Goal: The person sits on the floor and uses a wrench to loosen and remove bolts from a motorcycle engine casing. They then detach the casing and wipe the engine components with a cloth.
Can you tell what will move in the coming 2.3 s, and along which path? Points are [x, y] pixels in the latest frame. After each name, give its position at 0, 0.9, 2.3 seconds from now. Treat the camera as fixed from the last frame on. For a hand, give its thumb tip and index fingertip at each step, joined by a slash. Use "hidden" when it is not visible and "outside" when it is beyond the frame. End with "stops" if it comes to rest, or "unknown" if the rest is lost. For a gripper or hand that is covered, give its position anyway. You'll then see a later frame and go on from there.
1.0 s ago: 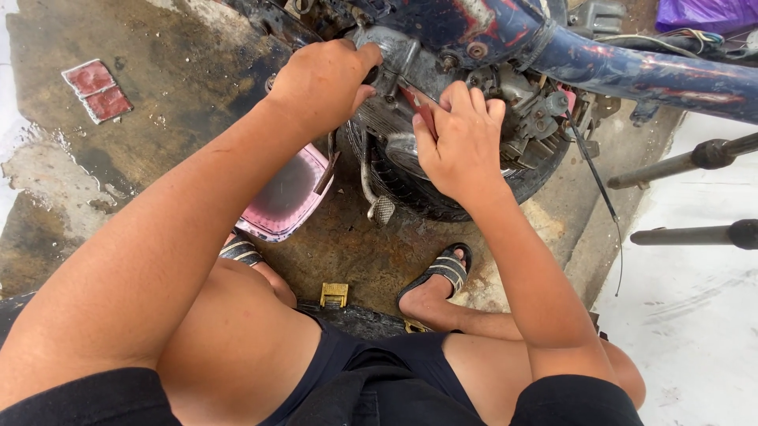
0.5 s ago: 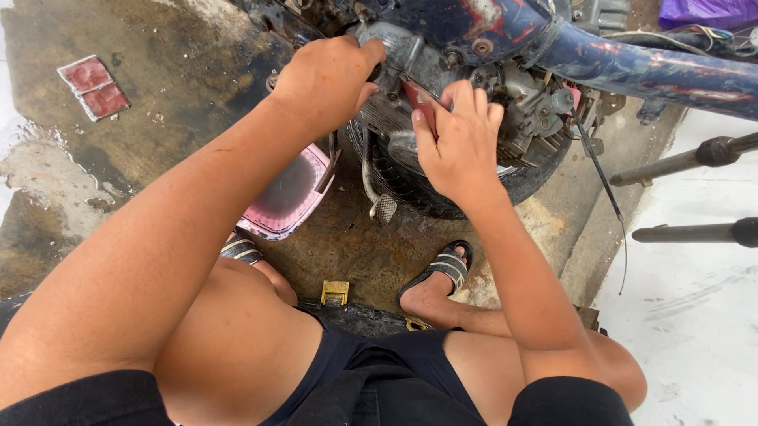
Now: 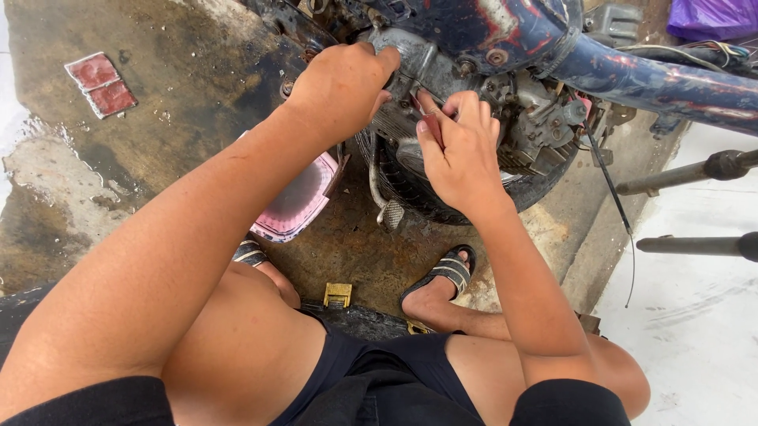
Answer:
folded reddish-brown sandpaper: [431, 123] [438, 139] [449, 112]
right hand: [426, 125]/[425, 110] [437, 140]/[425, 102] [450, 120]/[427, 102]

